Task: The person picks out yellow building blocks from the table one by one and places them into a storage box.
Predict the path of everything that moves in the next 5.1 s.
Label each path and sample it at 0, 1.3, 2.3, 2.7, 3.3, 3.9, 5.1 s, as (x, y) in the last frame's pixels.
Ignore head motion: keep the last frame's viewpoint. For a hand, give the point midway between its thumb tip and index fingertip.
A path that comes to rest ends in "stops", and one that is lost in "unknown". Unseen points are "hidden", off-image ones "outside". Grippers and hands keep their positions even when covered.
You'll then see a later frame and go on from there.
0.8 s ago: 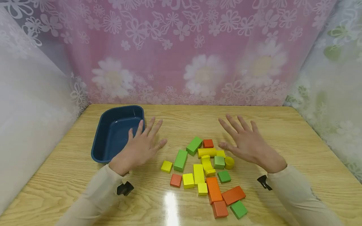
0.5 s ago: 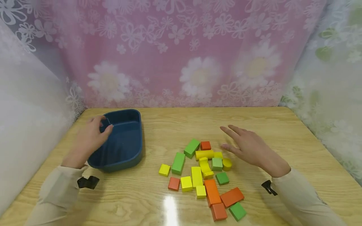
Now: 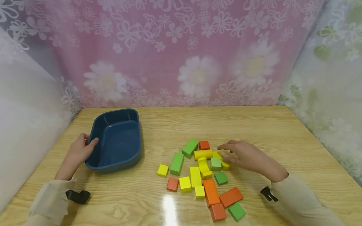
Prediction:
dark blue plastic storage box: (115, 140) (130, 156) stops
short yellow cylinder block: (225, 165) (226, 163) (205, 148) (192, 149) (177, 148) (157, 154) (142, 176)
left hand: (99, 139) (113, 153) stops
right hand: (225, 154) (226, 164) (207, 151) (194, 150) (178, 150) (158, 154) (146, 169)

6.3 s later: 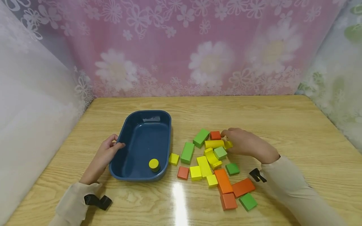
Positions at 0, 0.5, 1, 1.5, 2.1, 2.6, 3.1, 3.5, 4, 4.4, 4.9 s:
small yellow square block: (228, 144) (228, 145) (228, 144) (228, 144) (228, 135) (222, 130) (197, 128) (171, 137) (147, 145) (139, 152) (139, 156)
right hand: (227, 144) (227, 146) (228, 145) (229, 145) (229, 136) (224, 131) (202, 132) (178, 140) (156, 147) (147, 154) (143, 156)

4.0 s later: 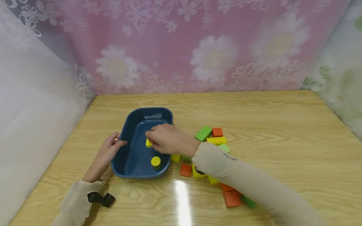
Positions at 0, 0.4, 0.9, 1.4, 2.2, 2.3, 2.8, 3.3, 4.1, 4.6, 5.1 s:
small yellow square block: (149, 143) (142, 150) (141, 154) (140, 155) (141, 154) (139, 155) (143, 152) stops
long yellow cylinder block: (216, 141) (216, 141) (216, 141) (216, 141) (216, 141) (216, 141) (213, 141) (210, 142) (209, 141) (209, 140) (207, 133)
right hand: (158, 145) (149, 152) (146, 154) (146, 154) (146, 153) (144, 150) (184, 133) (216, 141) (216, 141) (216, 140) (211, 134)

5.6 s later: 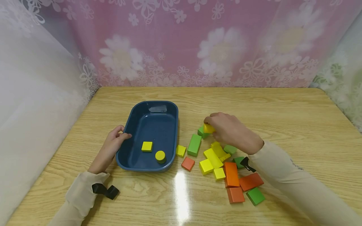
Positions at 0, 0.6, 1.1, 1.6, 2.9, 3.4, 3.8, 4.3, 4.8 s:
long yellow cylinder block: (209, 128) (201, 128) (192, 133) (184, 130) (155, 141) (156, 148) (155, 150) (157, 150) (159, 150)
right hand: (214, 130) (207, 129) (195, 135) (191, 131) (162, 139) (162, 148) (162, 148) (161, 147) (198, 135)

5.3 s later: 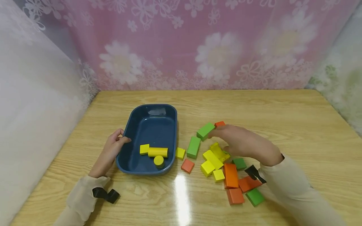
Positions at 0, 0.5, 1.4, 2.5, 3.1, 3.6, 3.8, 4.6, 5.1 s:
yellow arch block: (219, 152) (219, 153) (218, 153) (216, 152) (215, 151) (216, 150) (216, 150) (212, 149) (209, 148)
right hand: (220, 144) (220, 153) (220, 153) (219, 153) (219, 152) (218, 152) (218, 151) (212, 148) (209, 146)

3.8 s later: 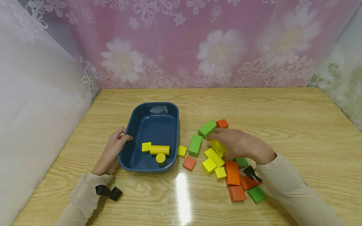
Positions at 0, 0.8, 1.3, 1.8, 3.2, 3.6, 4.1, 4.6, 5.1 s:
yellow arch block: (218, 146) (213, 146) (210, 144) (208, 145) (179, 132) (170, 134) (169, 136) (169, 139) (168, 140)
right hand: (219, 149) (214, 145) (210, 144) (208, 144) (178, 133) (171, 133) (169, 136) (171, 139) (170, 140)

